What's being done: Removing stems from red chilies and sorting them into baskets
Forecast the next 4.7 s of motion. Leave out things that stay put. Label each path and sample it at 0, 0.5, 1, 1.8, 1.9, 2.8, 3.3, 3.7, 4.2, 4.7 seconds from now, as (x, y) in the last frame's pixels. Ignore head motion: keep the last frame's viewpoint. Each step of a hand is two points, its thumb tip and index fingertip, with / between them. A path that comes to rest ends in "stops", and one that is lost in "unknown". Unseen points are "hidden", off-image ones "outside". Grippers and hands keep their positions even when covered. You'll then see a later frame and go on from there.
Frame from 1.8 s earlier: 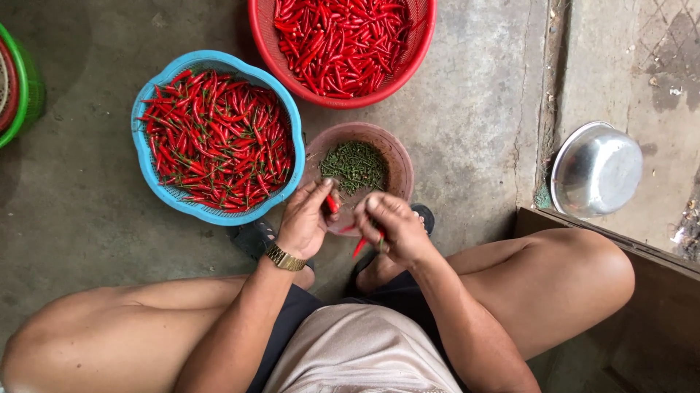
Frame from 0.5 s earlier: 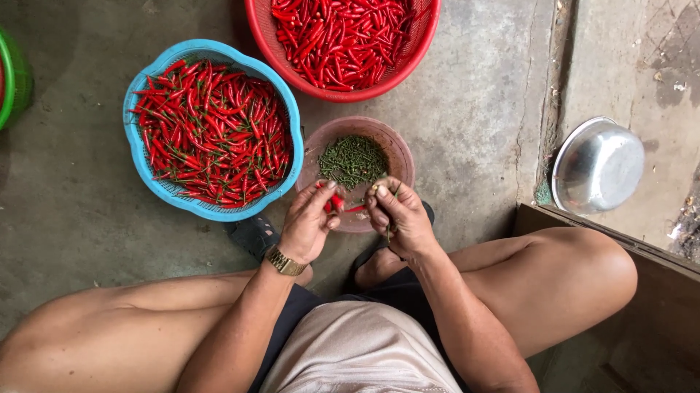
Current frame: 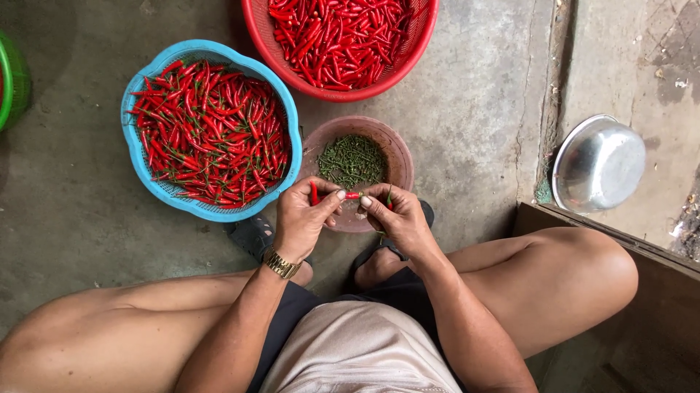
handful of red chilies with stems: (388, 203) (393, 200) (393, 215) (390, 207) (390, 206) (368, 205) (370, 189) (361, 203) (370, 198) hidden
few destemmed red chilies: hidden hidden hidden (352, 204) (350, 202) (344, 194) (337, 202) (344, 205) (338, 204) (343, 196)
left hand: (343, 194)/(338, 192) (327, 178)/(332, 180) (360, 102)/(340, 73) (345, 200)/(347, 196) (340, 198)/(343, 196) (353, 199)/(354, 194) (352, 200)/(354, 185) (344, 187)/(350, 191) (361, 202)/(357, 198) (345, 187)/(346, 189)
right hand: (367, 197)/(361, 200) (375, 192)/(370, 194) (389, 184)/(382, 181) (360, 208)/(367, 206) (360, 207)/(366, 203) (363, 203)/(365, 200) (374, 192)/(372, 187) (376, 188)/(374, 187) (381, 186)/(379, 182) (361, 206)/(362, 210)

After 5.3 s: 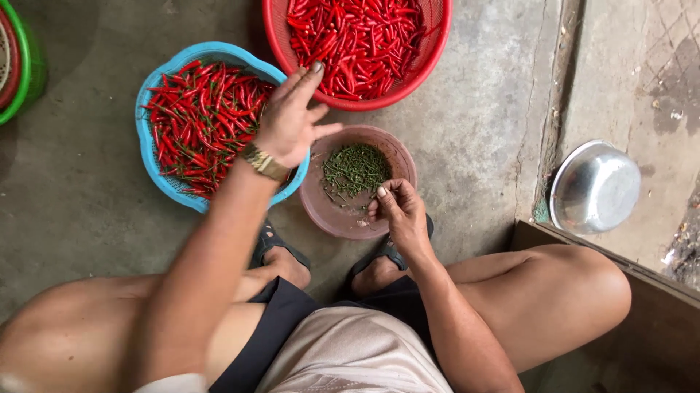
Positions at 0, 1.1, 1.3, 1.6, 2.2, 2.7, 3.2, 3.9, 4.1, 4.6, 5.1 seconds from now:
handful of red chilies with stems: hidden hidden hidden (231, 147) (287, 167) (379, 248) (382, 246) (370, 242) (370, 248) (380, 240) (380, 239)
few destemmed red chilies: hidden hidden hidden hidden hidden hidden (356, 216) (332, 221) (342, 221) (335, 214) (328, 207)
left hand: (313, 69)/(313, 73) (107, 236)/(50, 169) (112, 235)/(61, 170) (117, 235)/(64, 171) (175, 219)/(153, 179) (359, 239)/(361, 223) (344, 208)/(344, 212) (359, 214)/(358, 211) (365, 220)/(368, 217) (342, 202)/(347, 207) (347, 203)/(350, 205)
right hand: (381, 189)/(380, 192) (256, 166)/(254, 157) (257, 167)/(250, 160) (231, 158)/(225, 151) (268, 147)/(265, 150) (371, 223)/(363, 221) (369, 224)/(364, 234) (359, 223)/(359, 228) (357, 229)/(358, 235) (372, 213)/(363, 226) (376, 202)/(370, 214)

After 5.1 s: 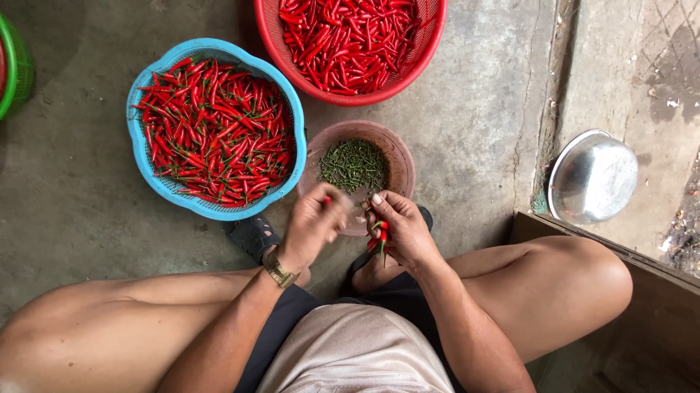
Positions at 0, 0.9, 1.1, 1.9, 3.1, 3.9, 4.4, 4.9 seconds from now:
few destemmed red chilies: (327, 202) (336, 206) (332, 209) (328, 205) (345, 219) (322, 200) (336, 209) (325, 125)
left hand: (346, 198)/(349, 200) (349, 201)/(351, 203) (361, 207)/(354, 199) (356, 203)/(355, 204) (376, 230)/(364, 214) (345, 195)/(343, 190) (358, 208)/(357, 203) (332, 95)/(322, 88)
right hand: (375, 196)/(369, 209) (372, 206)/(372, 206) (372, 201)/(373, 205) (375, 195)/(374, 206) (390, 183)/(382, 186) (378, 192)/(369, 199) (374, 201)/(375, 204) (376, 199)/(371, 201)

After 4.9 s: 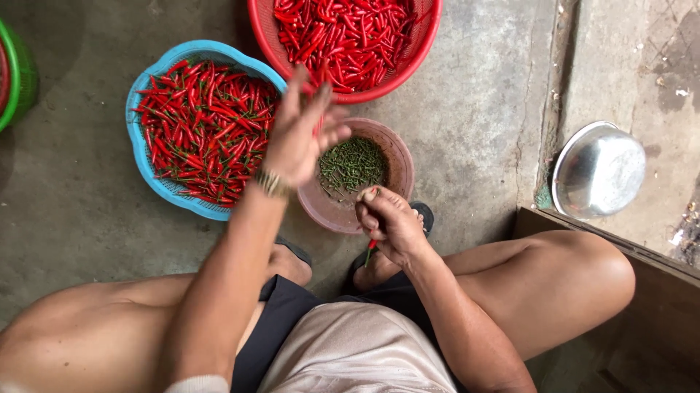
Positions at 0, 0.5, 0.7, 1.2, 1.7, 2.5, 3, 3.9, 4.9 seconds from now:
handful of red chilies with stems: (373, 240) (386, 212) (378, 202) (370, 204) (368, 209) (377, 200) (382, 202) (380, 206) (359, 198)
few destemmed red chilies: hidden hidden hidden (345, 201) (336, 196) (330, 204) (331, 206) (346, 199) hidden
left hand: (322, 92)/(314, 84) (368, 221)/(360, 213) (354, 212)/(351, 208) (334, 192)/(338, 196) (328, 184)/(331, 186) (343, 194)/(340, 189) (341, 192)/(341, 191) (340, 189)/(339, 187) (353, 185)/(348, 184)
right hand: (371, 195)/(367, 197) (394, 177)/(387, 177) (390, 178)/(383, 179) (363, 198)/(359, 201) (374, 186)/(361, 187) (361, 197)/(358, 190) (362, 199)/(361, 203) (357, 207)/(357, 212) (364, 197)/(358, 196)

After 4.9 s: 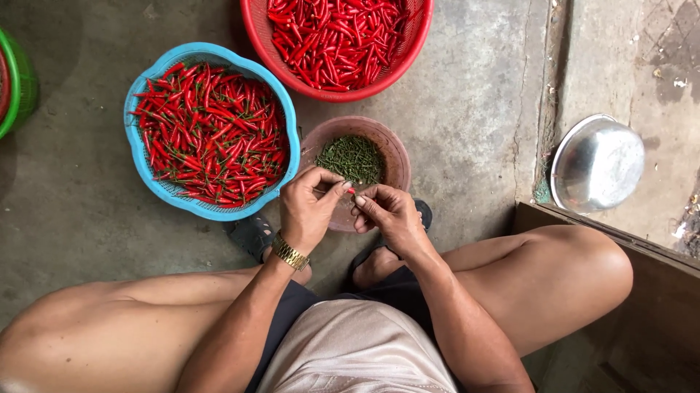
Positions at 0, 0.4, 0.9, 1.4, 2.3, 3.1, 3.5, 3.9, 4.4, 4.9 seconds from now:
left hand: (349, 186)/(344, 185) (347, 187)/(344, 187) (359, 198)/(352, 191) (349, 187)/(348, 187) (183, 177)/(151, 108) (104, 257)/(47, 183) (110, 253)/(62, 187) (118, 252)/(71, 185) (113, 245)/(77, 188) (144, 238)/(113, 192)
right hand: (360, 198)/(354, 197) (357, 199)/(355, 209) (389, 176)/(355, 170) (362, 194)/(358, 193) (343, 210)/(340, 186) (244, 185)/(229, 161) (254, 174)/(252, 162) (253, 177)/(247, 168) (231, 153)/(234, 153) (237, 146)/(238, 151)

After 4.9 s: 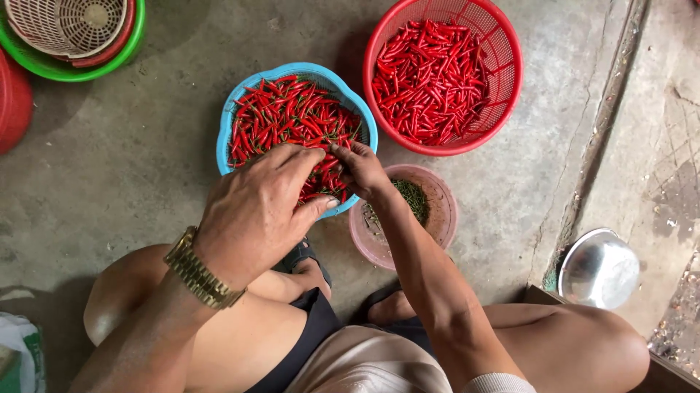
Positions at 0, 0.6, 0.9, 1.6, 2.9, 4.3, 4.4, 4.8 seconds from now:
handful of red chilies with stems: (342, 156) (447, 239) (462, 246) (452, 249) (453, 243) (455, 238) (452, 241) (452, 246)
few destemmed red chilies: hidden hidden hidden (438, 238) (411, 224) (400, 214) (401, 217) (414, 217)
left hand: (325, 201)/(320, 153) (424, 259)/(429, 245) (445, 261)/(449, 253) (437, 228)/(435, 236) (431, 228)/(424, 225) (420, 221)/(416, 217) (421, 226)/(418, 220) (420, 209)/(419, 218)
right hand: (337, 147)/(335, 152) (455, 227)/(454, 228) (459, 237)/(460, 239) (450, 246)/(448, 245) (447, 233)/(443, 241) (448, 231)/(443, 230) (440, 235)/(436, 234) (436, 243)/(434, 243)

